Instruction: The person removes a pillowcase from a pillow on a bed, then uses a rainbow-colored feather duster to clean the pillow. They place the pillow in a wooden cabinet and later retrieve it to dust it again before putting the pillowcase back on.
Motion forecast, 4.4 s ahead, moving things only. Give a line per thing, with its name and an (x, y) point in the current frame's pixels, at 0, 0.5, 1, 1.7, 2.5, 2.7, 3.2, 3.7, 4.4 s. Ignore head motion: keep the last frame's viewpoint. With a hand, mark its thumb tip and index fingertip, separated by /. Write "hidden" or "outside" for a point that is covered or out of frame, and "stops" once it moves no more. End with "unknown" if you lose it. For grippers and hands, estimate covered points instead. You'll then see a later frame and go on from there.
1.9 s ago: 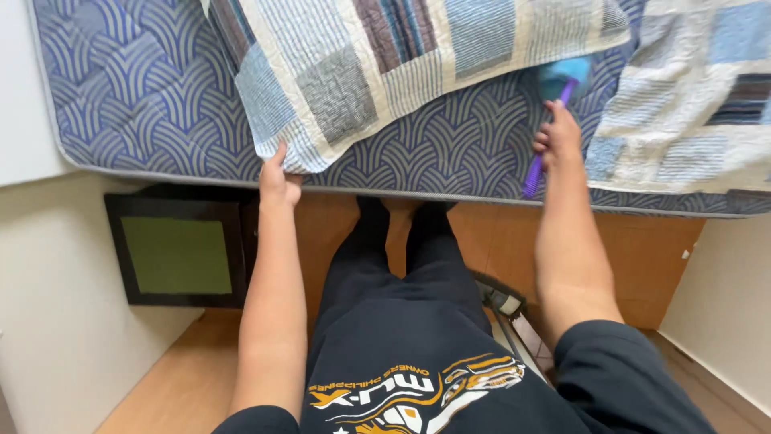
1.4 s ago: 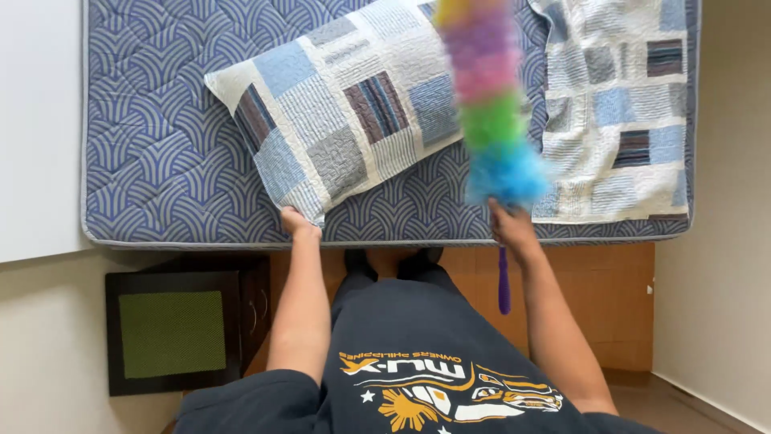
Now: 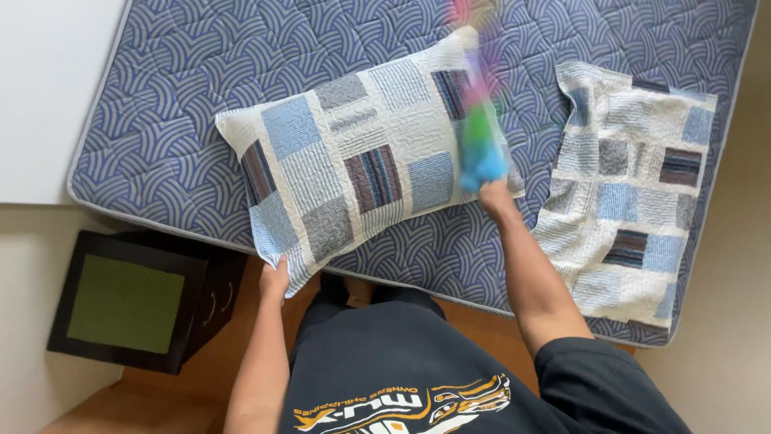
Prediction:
pillow in patchwork and striped pillowcase: (361, 151) (363, 152) (353, 158) (345, 161) (364, 158) stops
rainbow feather duster: (481, 127) (422, 162) (400, 170) (306, 259) (283, 228) (282, 248) (450, 225) (329, 221) (284, 274)
left hand: (283, 257)/(279, 258) (282, 235)/(299, 230) (276, 240)/(297, 237) (251, 240)/(285, 231) (271, 253)/(287, 252) (273, 252)/(291, 259) (284, 259)/(293, 259) (279, 267)/(278, 263) (278, 265)/(288, 270)
right hand: (494, 171)/(496, 172) (444, 216)/(445, 217) (417, 235)/(420, 246) (343, 299)/(349, 304) (317, 283)/(327, 291) (324, 301)/(333, 308) (455, 272)/(461, 289) (391, 257)/(396, 262) (337, 298)/(340, 295)

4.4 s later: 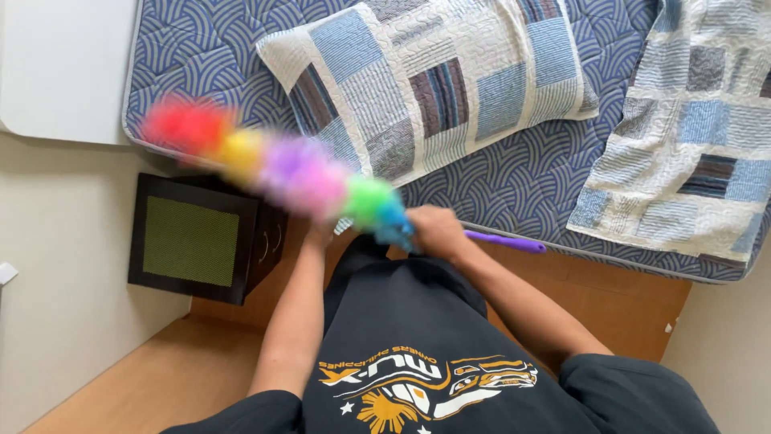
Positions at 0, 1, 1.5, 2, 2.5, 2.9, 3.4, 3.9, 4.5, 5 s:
pillow in patchwork and striped pillowcase: (424, 78) (423, 69) (423, 73) (420, 83) (413, 91) (427, 82) (425, 81) (414, 60) (409, 78) (411, 75)
rainbow feather duster: (355, 197) (492, 135) (518, 120) (533, 120) (575, 48) (358, 106) (463, 33) (477, 23) (578, 4) (578, 39)
left hand: (338, 195)/(348, 202) (327, 162)/(344, 161) (316, 161)/(335, 159) (329, 177)/(341, 180) (337, 211)/(334, 225) (333, 213)/(332, 226) (320, 106)/(296, 121) (336, 88)/(330, 70) (341, 118)/(334, 94) (335, 121)/(326, 97)
right hand: (410, 220)/(412, 217) (480, 182)/(483, 197) (495, 161)/(495, 176) (504, 160)/(506, 175) (542, 93)/(545, 102) (421, 118)/(427, 125) (475, 97)/(480, 108) (469, 72)/(460, 98) (550, 76)/(540, 104) (563, 80)/(563, 102)

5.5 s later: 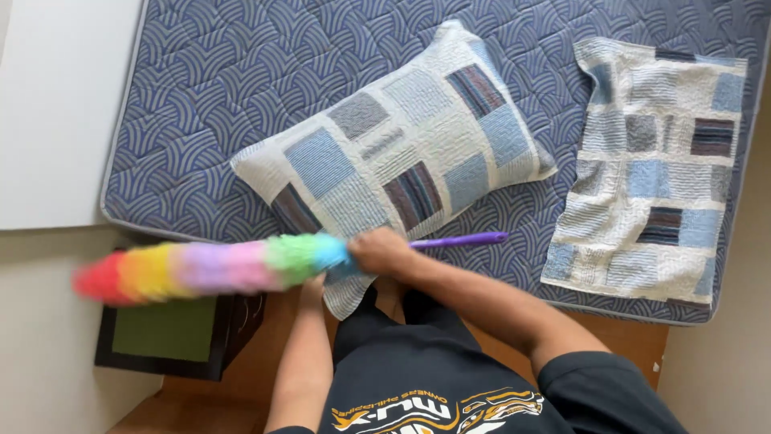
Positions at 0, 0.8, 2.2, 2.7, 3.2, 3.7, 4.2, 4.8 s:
pillow in patchwork and striped pillowcase: (392, 157) (382, 145) (382, 161) (443, 86) (364, 138) (346, 145) (351, 149) (354, 140)
rainbow feather duster: (287, 259) (476, 169) (570, 220) (465, 162) (487, 269) (531, 228) (564, 121) (512, 39)
left hand: (317, 241)/(313, 236) (278, 200)/(301, 186) (297, 235)/(311, 229) (463, 62)/(481, 56) (354, 264)/(356, 252) (299, 259)/(288, 278) (328, 246)/(324, 254) (325, 256)/(315, 256)
right hand: (370, 235)/(375, 239) (475, 219)/(479, 229) (540, 229)/(537, 238) (462, 215)/(460, 212) (521, 305)/(517, 298) (523, 278)/(520, 280) (543, 184)/(539, 184) (470, 110)/(472, 105)

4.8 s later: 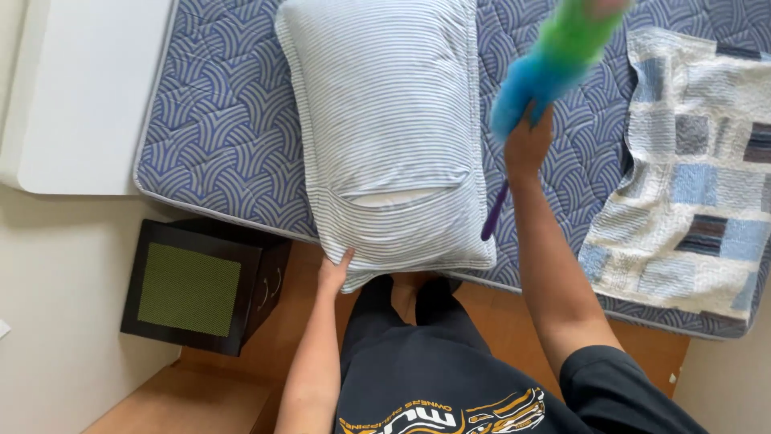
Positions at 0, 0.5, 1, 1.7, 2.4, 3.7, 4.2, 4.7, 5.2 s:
pillow in patchwork and striped pillowcase: (388, 133) (382, 128) (382, 135) (387, 140) (382, 136) (379, 135) (374, 141) (388, 159) (388, 185)
rainbow feather duster: (572, 36) outside (394, 33) (327, 132) (462, 129) (381, 79) (415, 128) (433, 209) (425, 257)
left hand: (351, 249)/(340, 248) (350, 255)/(341, 251) (352, 259)/(343, 251) (352, 261)/(353, 252) (347, 260)/(346, 256) (347, 266)/(348, 260) (328, 258)/(351, 252) (330, 261)/(345, 252) (316, 288)/(329, 272)
right hand: (518, 110)/(519, 104) (460, 70)/(462, 70) (390, 109)/(393, 104) (353, 186)/(354, 182) (458, 181)/(459, 183) (376, 147)/(377, 150) (405, 187)/(407, 203) (438, 263)/(440, 277) (452, 298)/(449, 296)

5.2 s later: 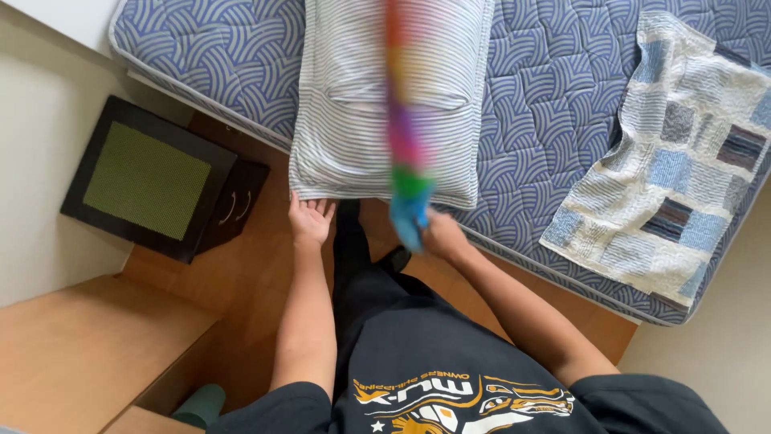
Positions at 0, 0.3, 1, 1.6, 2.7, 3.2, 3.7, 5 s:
pillow in patchwork and striped pillowcase: (392, 78) (395, 82) (403, 79) (398, 70) (424, 102) (422, 91) (428, 97) (380, 98)
rainbow feather duster: (411, 175) (387, 184) (487, 205) (433, 212) (369, 175) (502, 227) (516, 255) (404, 103)
left hand: (291, 193)/(308, 184) (294, 203)/(305, 199) (331, 154)/(314, 164) (360, 173)/(349, 165) (335, 100)/(330, 122) (338, 116)/(339, 134) (364, 125)/(357, 144) (409, 137)/(416, 129)
right hand: (430, 220)/(427, 221) (438, 219)/(437, 218) (483, 252)/(480, 249) (426, 256)/(428, 263) (390, 221)/(392, 230) (471, 243)/(462, 259) (490, 282)/(483, 299) (493, 154)/(480, 152)

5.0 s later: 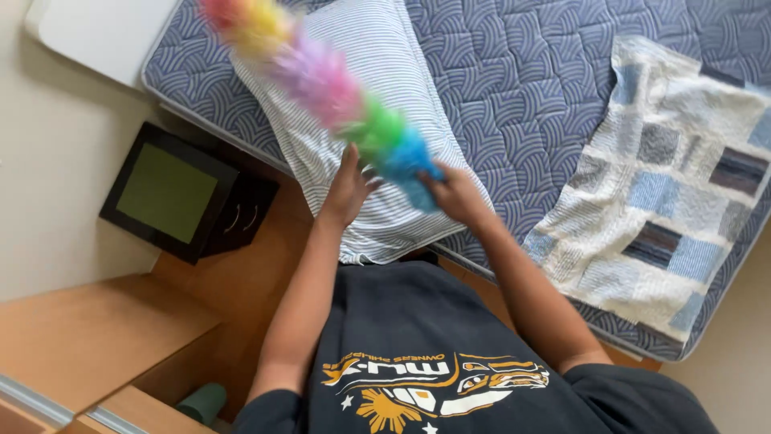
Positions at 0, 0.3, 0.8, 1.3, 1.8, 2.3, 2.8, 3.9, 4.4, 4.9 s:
pillow in patchwork and striped pillowcase: (361, 127) (361, 127) (361, 127) (369, 133) (397, 116) (419, 149) (422, 147) (410, 138) (413, 129) (420, 114)
rainbow feather duster: (371, 127) (351, 124) (287, 56) (204, 6) stops
left hand: (356, 156)/(370, 149) (349, 123)/(355, 120) (258, 36)/(255, 26) (313, 161)/(318, 162) (365, 136)/(367, 141) (407, 233)/(401, 227) (427, 219)/(449, 211) (482, 228)/(491, 232) (479, 226)/(484, 221) (484, 162)/(465, 147)
right hand: (423, 171)/(417, 170) (373, 187)/(374, 183) (269, 110)/(281, 128) (421, 214)/(442, 229) (499, 171)/(482, 182) (502, 210)/(522, 210) (447, 241)/(454, 219) (494, 237)/(503, 234) (491, 233)/(500, 228) (482, 196)/(507, 188)

